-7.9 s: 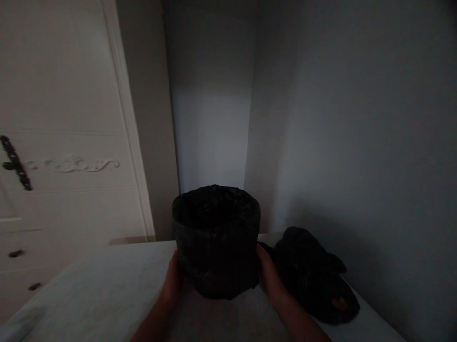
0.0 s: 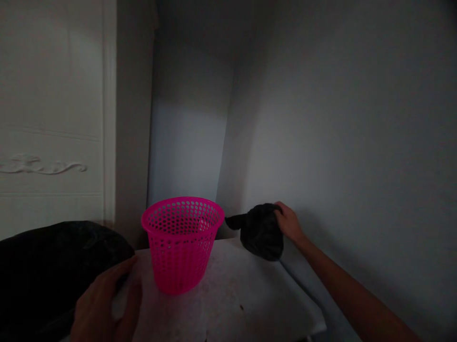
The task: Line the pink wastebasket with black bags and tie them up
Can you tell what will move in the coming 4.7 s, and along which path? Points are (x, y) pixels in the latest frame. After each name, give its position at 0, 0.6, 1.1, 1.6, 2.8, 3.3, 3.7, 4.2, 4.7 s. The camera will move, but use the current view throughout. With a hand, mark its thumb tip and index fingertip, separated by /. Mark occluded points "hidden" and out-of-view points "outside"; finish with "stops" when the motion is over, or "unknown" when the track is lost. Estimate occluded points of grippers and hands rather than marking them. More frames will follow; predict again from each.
black plastic bag with trash: (261, 232) (210, 172) (189, 216) (184, 222) (184, 223) (181, 219) (179, 213) (171, 229) (181, 234)
left hand: (133, 282)/(133, 263) (146, 175)/(155, 169) (177, 210)/(187, 195) (179, 196)/(185, 194) (183, 204)/(183, 201) (176, 198)/(177, 195) (147, 192)/(152, 188) (116, 249)/(113, 232) (156, 257)/(151, 248)
right hand: (274, 210)/(268, 211) (231, 148)/(231, 149) (200, 189)/(194, 186) (187, 204)/(186, 197) (200, 200)/(192, 202) (196, 200)/(190, 197) (209, 187)/(206, 194) (240, 200)/(241, 196) (229, 215)/(251, 179)

